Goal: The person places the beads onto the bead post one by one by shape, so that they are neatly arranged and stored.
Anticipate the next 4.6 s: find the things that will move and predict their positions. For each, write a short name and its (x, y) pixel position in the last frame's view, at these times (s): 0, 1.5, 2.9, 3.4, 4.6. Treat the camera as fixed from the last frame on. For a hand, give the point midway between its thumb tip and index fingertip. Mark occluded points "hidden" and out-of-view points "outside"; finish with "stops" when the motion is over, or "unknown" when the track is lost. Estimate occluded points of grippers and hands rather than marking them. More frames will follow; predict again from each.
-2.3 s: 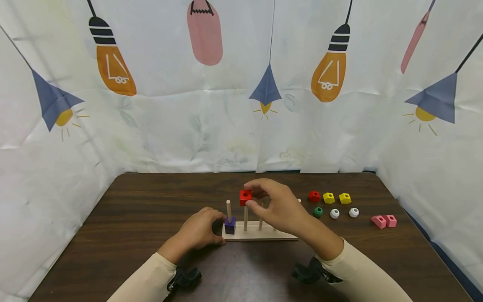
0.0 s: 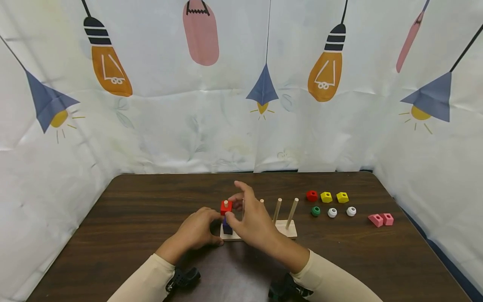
red square bead: (226, 207) (228, 219) stops
green round bead: (315, 211) (315, 211) (316, 212) (313, 210) (303, 202)
right hand: (223, 199) (252, 246) (312, 217) (309, 216) (296, 205)

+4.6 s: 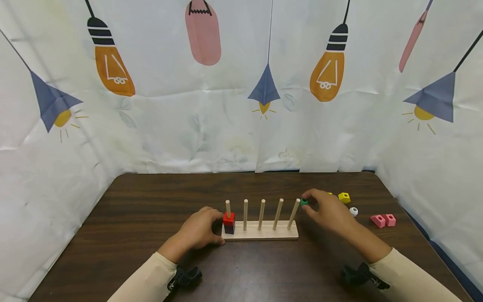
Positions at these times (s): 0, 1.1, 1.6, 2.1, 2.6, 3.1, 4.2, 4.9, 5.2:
green round bead: (304, 202) (294, 186) (282, 188) (271, 192) (259, 195) (251, 197) (246, 207) (245, 222) (245, 223)
right hand: (298, 206) (287, 190) (275, 193) (264, 197) (253, 199) (242, 200) (242, 199) (243, 211) (242, 214)

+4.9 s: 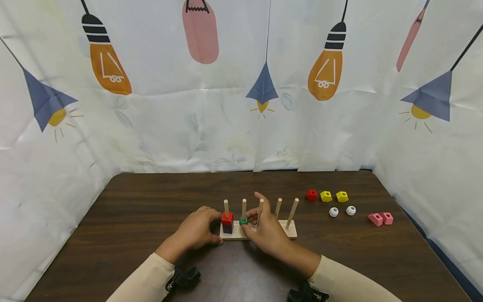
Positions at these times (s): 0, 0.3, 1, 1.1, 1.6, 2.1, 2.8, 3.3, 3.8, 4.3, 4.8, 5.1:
white round bead: (334, 212) (334, 212) (334, 212) (334, 212) (334, 212) (334, 212) (334, 212) (334, 213) (330, 213) (319, 215) (312, 210) (309, 203)
right hand: (241, 211) (240, 213) (240, 217) (241, 217) (249, 231) (267, 246) (309, 228) (327, 217) (324, 216) (313, 216) (305, 212) (303, 207)

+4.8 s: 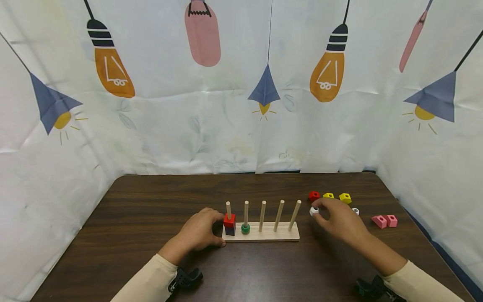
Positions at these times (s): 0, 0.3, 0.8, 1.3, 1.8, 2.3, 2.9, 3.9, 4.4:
white round bead: (314, 211) (312, 205) (311, 197) (303, 193) (295, 193) (285, 194) (273, 196) (256, 198) (249, 199)
right hand: (308, 214) (305, 209) (304, 200) (298, 195) (289, 196) (278, 198) (266, 199) (248, 201) (240, 202)

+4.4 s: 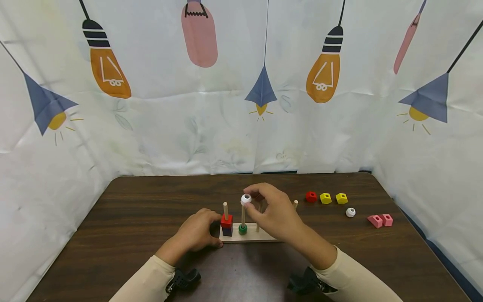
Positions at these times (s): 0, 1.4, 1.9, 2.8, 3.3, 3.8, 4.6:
white round bead: (246, 200) (243, 221) stops
right hand: (237, 202) (240, 211) (240, 218) (273, 245) (299, 239) (332, 219) (343, 212)

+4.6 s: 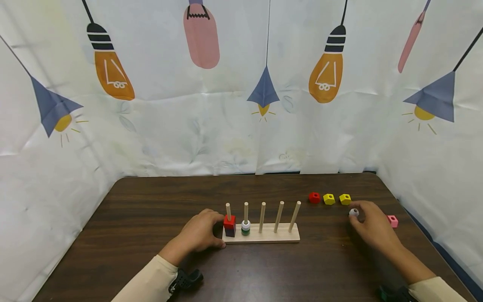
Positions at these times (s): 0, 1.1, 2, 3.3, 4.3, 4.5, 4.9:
white round bead: (353, 213) (324, 213) (313, 201) (294, 196) (275, 199) (272, 199) (264, 199)
right hand: (347, 214) (319, 216) (306, 205) (287, 200) (267, 202) (264, 203) (256, 203)

